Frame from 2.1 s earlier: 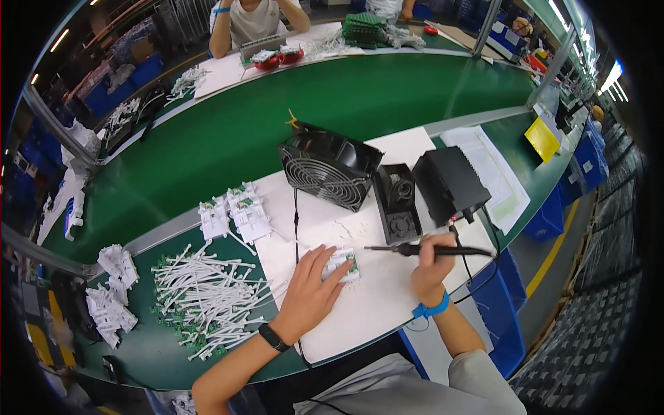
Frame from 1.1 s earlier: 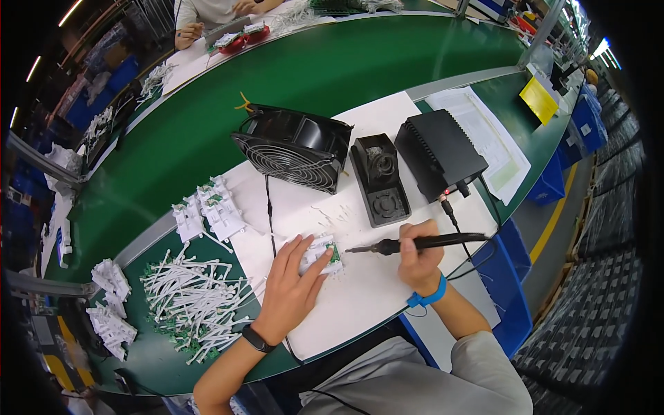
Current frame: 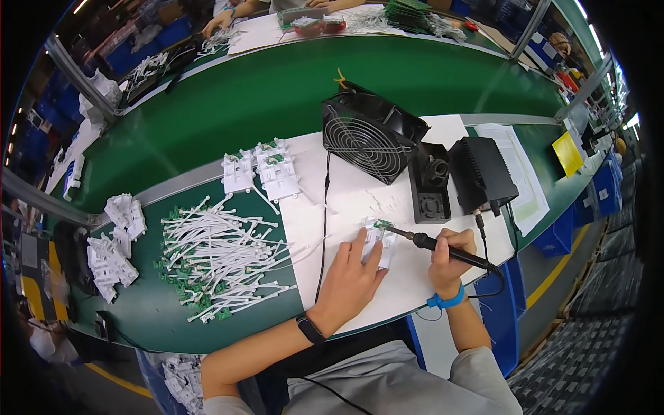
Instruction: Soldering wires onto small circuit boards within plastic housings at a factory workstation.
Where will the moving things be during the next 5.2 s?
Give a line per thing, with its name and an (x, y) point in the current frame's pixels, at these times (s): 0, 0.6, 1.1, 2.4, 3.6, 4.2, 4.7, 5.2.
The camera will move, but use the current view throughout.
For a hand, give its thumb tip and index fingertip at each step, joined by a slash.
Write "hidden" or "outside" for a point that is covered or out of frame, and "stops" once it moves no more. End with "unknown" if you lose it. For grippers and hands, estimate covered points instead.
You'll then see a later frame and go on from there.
black soldering iron: (432, 244) (428, 242) (440, 243) (461, 175) (450, 170) stops
white plastic housing with circuit board: (377, 244) (378, 243) (378, 244) (385, 242) (238, 180) (243, 182) stops
left hand: (382, 272)/(379, 244) (383, 270)/(377, 244) (381, 271)/(377, 243) (388, 269)/(380, 242) (249, 196)/(234, 187) (254, 198)/(239, 190) (300, 385)/(305, 369) (317, 344)/(316, 337)
right hand: (435, 237)/(444, 242) (430, 234)/(439, 242) (450, 231)/(455, 241) (456, 164)/(458, 171) (447, 213)/(454, 194) (436, 217)/(434, 207) (362, 377)/(357, 371) (317, 309)/(314, 298)

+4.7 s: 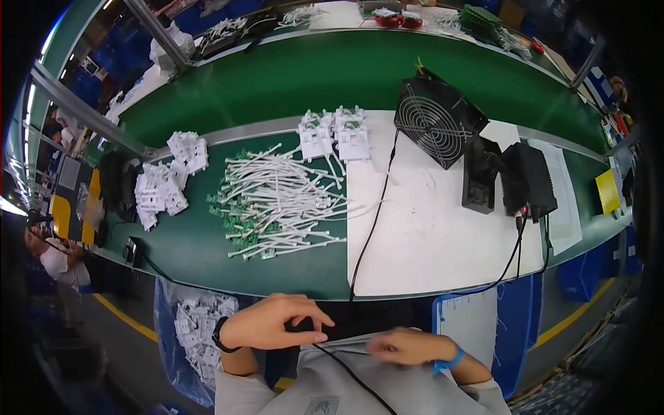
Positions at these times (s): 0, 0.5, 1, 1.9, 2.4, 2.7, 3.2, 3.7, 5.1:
white plastic housing: hidden hidden hidden hidden hidden hidden (141, 206) (141, 206) (319, 191)
left hand: (325, 336)/(332, 322) (343, 311)/(343, 305) (343, 253)/(356, 249) (310, 232)/(318, 223) (304, 244)/(307, 234) (307, 246)/(307, 236) (303, 284)/(301, 279) (177, 214)/(161, 213) (313, 189)/(326, 157)
right hand: (378, 351)/(374, 345) (349, 280)/(349, 269) (369, 282)/(368, 281) (377, 281)/(376, 280) (373, 279)/(368, 272) (359, 300)/(356, 288) (333, 309)/(341, 304) (301, 343)/(294, 332) (391, 199)/(398, 190)

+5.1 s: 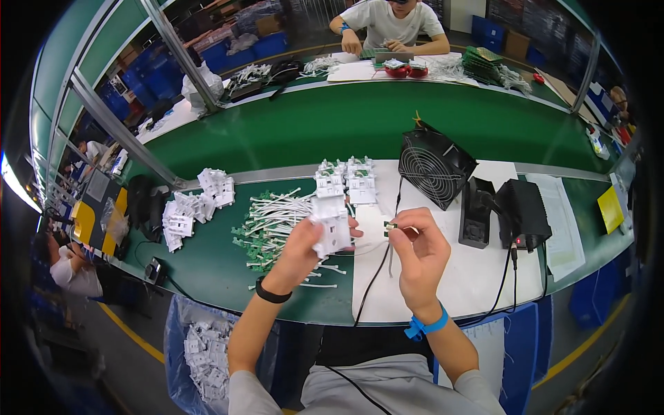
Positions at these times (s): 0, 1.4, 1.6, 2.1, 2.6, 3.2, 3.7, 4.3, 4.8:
white plastic housing: (330, 225) (357, 257) (356, 257) (352, 270) (354, 291) (364, 271) (352, 262) (350, 259) (345, 255)
small green circuit board with white wires: (390, 226) (377, 245) (377, 244) (368, 260) (376, 289) (377, 264) (368, 260) (361, 252) (356, 246)
left hand: (326, 224)/(339, 198) (347, 226)/(380, 229) (344, 220)/(381, 237) (356, 234)/(379, 259) (364, 253)/(386, 282) (377, 266)/(372, 264) (365, 264)/(353, 260) (362, 259)/(351, 258) (356, 250)/(348, 249)
right hand: (388, 233)/(393, 225) (382, 248)/(383, 241) (382, 248)/(382, 242) (374, 261)/(376, 261) (374, 289)/(380, 286) (379, 262)/(382, 266) (371, 275)/(368, 267) (375, 265)/(366, 256) (374, 267)/(374, 262)

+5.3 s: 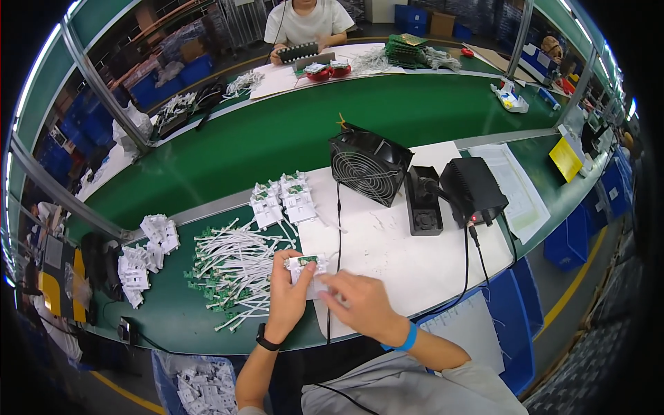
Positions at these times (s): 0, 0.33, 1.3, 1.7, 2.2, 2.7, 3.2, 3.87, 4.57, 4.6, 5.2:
black soldering iron: (441, 193) (441, 193) (447, 195) (446, 195) (448, 199) (454, 202) (463, 225) (442, 235) (435, 237) (435, 236) (437, 244)
white plastic housing: (307, 275) (348, 284) (394, 256) (395, 253) (396, 258) (396, 257) (390, 251) (380, 253) stops
small green circuit board with white wires: (308, 259) (359, 272) (400, 247) (402, 247) (400, 250) (400, 251) (396, 246) (388, 251) stops
left hand: (313, 266)/(302, 257) (360, 279)/(354, 263) (398, 249)/(393, 233) (399, 250)/(394, 234) (400, 253)/(395, 237) (399, 254)/(394, 237) (396, 252)/(391, 226) (381, 271)/(384, 251) (380, 271)/(387, 251) (380, 271)/(387, 251) (381, 271)/(385, 246)
right hand: (327, 290)/(331, 282) (426, 214)/(444, 203) (442, 193)/(445, 188) (445, 193)/(447, 188) (449, 198)/(449, 194) (456, 199)/(456, 197) (480, 228)/(478, 226) (454, 236)/(451, 237) (442, 240)/(440, 240) (442, 240)/(440, 240) (442, 247)/(442, 249)

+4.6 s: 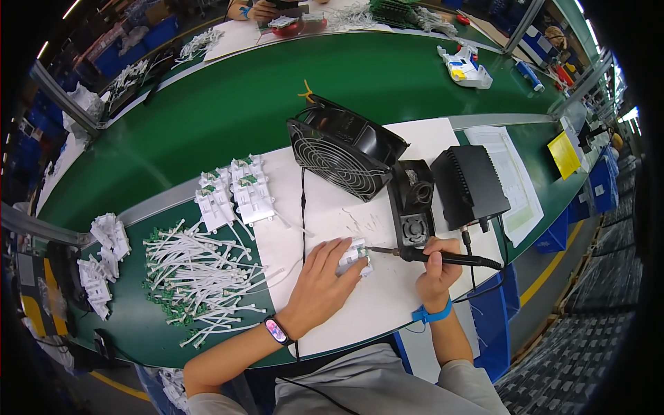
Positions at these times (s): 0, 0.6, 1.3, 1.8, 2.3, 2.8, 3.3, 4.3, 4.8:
black soldering iron: (425, 255) (428, 267) (424, 262) (426, 263) (429, 259) (431, 252) (420, 265) (410, 260) (409, 261)
small green circuit board with white wires: (364, 256) (364, 255) (357, 249) (358, 248) (358, 247) (361, 241) (363, 233) stops
left hand: (354, 279)/(362, 258) (355, 279)/(360, 252) (344, 270)/(357, 245) (343, 269)/(356, 244) (344, 270)/(356, 244) (347, 272)/(350, 248) (357, 278)/(355, 255) stops
right hand: (431, 252)/(427, 249) (431, 263)/(430, 261) (427, 258)/(424, 256) (425, 260)/(424, 257) (435, 255)/(431, 252) (442, 250)/(444, 250) (419, 257)/(429, 260) (410, 255)/(420, 258) (410, 255)/(420, 258)

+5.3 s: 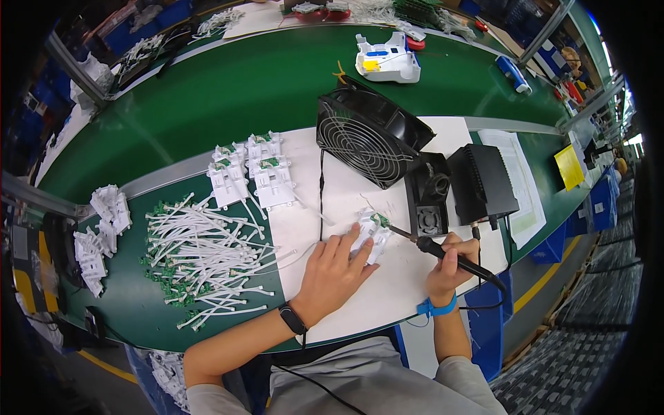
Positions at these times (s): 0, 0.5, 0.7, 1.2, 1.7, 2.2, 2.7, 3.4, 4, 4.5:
black soldering iron: (439, 251) (437, 255) (437, 255) (494, 230) (459, 195) (451, 183) stops
white plastic housing: (370, 234) (371, 234) (371, 234) (372, 235) (372, 236) (365, 248) (165, 165) (192, 186) (183, 201) (183, 201)
small green circuit board with white wires: (381, 219) (381, 220) (380, 220) (379, 220) (379, 223) (374, 238) (166, 154) (189, 174) (179, 187) (179, 187)
right hand: (450, 247)/(449, 250) (446, 250)/(447, 252) (445, 249)/(446, 252) (505, 227)/(499, 234) (449, 184)/(449, 185) (431, 219)/(441, 207) (424, 237)/(419, 234) (422, 232)/(416, 235) (410, 249)/(406, 252) (229, 360)/(215, 351)

